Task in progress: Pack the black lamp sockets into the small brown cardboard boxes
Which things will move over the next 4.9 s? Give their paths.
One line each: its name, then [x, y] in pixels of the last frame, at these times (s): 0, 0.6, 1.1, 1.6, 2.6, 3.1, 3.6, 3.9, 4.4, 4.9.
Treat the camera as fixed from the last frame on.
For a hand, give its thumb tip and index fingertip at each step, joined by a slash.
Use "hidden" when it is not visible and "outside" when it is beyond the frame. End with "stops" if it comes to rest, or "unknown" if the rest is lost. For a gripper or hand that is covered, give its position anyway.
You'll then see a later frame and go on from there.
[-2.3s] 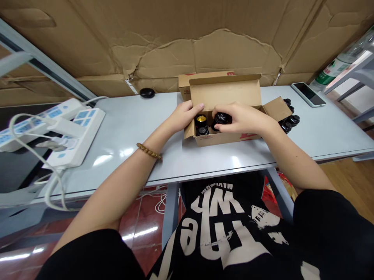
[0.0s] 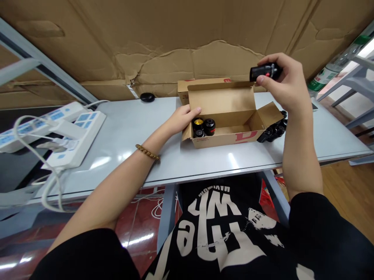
black lamp socket: [265, 87] [212, 113] [214, 118] [218, 113] [217, 113] [215, 114] [217, 116] [217, 115] stops

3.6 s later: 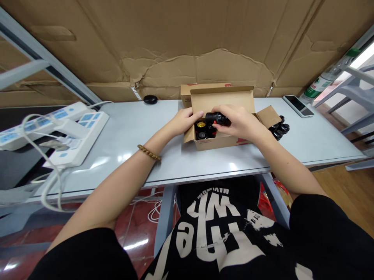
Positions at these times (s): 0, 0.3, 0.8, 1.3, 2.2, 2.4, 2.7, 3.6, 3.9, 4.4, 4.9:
black lamp socket: [217, 119] [218, 119] [218, 116] [218, 116] [216, 123] [216, 128] [213, 133] [225, 136] [225, 136] [222, 135] [214, 135]
right hand: [215, 125]/[211, 116] [215, 125]/[212, 117] [214, 124]/[212, 116] [215, 123]/[211, 115] [214, 129]/[215, 120] [216, 134]/[214, 127] [214, 134]/[210, 131] [264, 100]/[267, 105] [238, 105]/[245, 111] [224, 136]/[222, 137] [215, 133]/[209, 137]

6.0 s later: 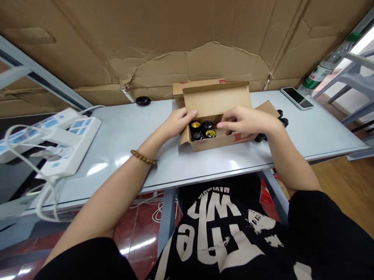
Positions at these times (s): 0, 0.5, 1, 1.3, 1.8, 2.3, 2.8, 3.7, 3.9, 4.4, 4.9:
black lamp socket: hidden hidden hidden [265, 66] [224, 101] [222, 103] [223, 103] [226, 105] [226, 104] [220, 111] [221, 112]

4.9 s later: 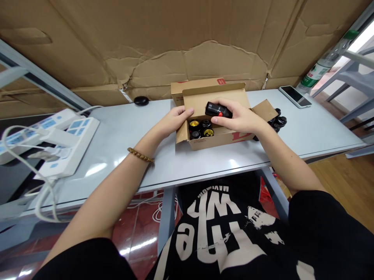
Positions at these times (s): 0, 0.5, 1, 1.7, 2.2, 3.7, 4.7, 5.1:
small open brown cardboard box: [218, 120] [217, 119] [217, 120] [217, 120] [217, 120] [218, 118] [209, 115] [209, 116]
black lamp socket: [219, 110] [219, 107] [226, 108] [227, 119] [223, 125] [215, 132] stops
left hand: [197, 108]/[195, 115] [198, 108]/[195, 115] [197, 109]/[194, 116] [197, 109]/[194, 116] [196, 109]/[194, 116] [191, 103]/[195, 115] [180, 103]/[181, 111] [181, 102]/[182, 112]
right hand: [208, 120]/[208, 112] [213, 117]/[212, 101] [219, 113]/[222, 107] [226, 126]/[226, 114] [218, 130]/[221, 125] [257, 106]/[259, 110] [248, 126]/[255, 123] [251, 101]/[257, 104]

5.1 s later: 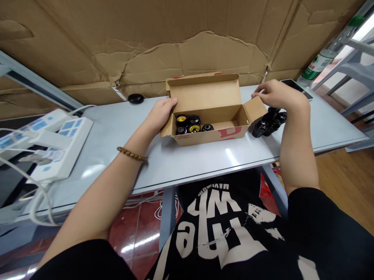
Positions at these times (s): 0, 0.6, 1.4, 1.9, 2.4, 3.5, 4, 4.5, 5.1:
small open brown cardboard box: [206, 113] [212, 115] stops
black lamp socket: hidden [240, 90] [220, 107] [220, 113] [220, 115] [220, 111] [227, 106] [223, 107] [224, 112]
left hand: [177, 98]/[179, 109] [185, 99]/[185, 112] stops
right hand: [250, 96]/[257, 99] [233, 97]/[233, 77] [216, 111]/[209, 105] [216, 124]/[203, 111] [217, 124]/[204, 112] [213, 124]/[203, 105] [217, 117]/[208, 101] [216, 112]/[207, 102] [219, 121]/[207, 110]

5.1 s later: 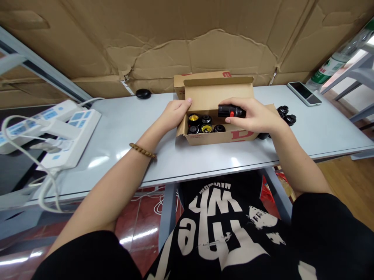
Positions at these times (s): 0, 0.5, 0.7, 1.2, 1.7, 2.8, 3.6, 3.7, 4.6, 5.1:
right hand: [226, 121]/[215, 109] [223, 116]/[214, 105] [225, 111]/[215, 105] [226, 119]/[216, 105] [222, 114]/[213, 103] [221, 115]/[213, 104] [224, 122]/[213, 110] [224, 122]/[214, 110] [222, 121]/[215, 102] [226, 115]/[218, 100]

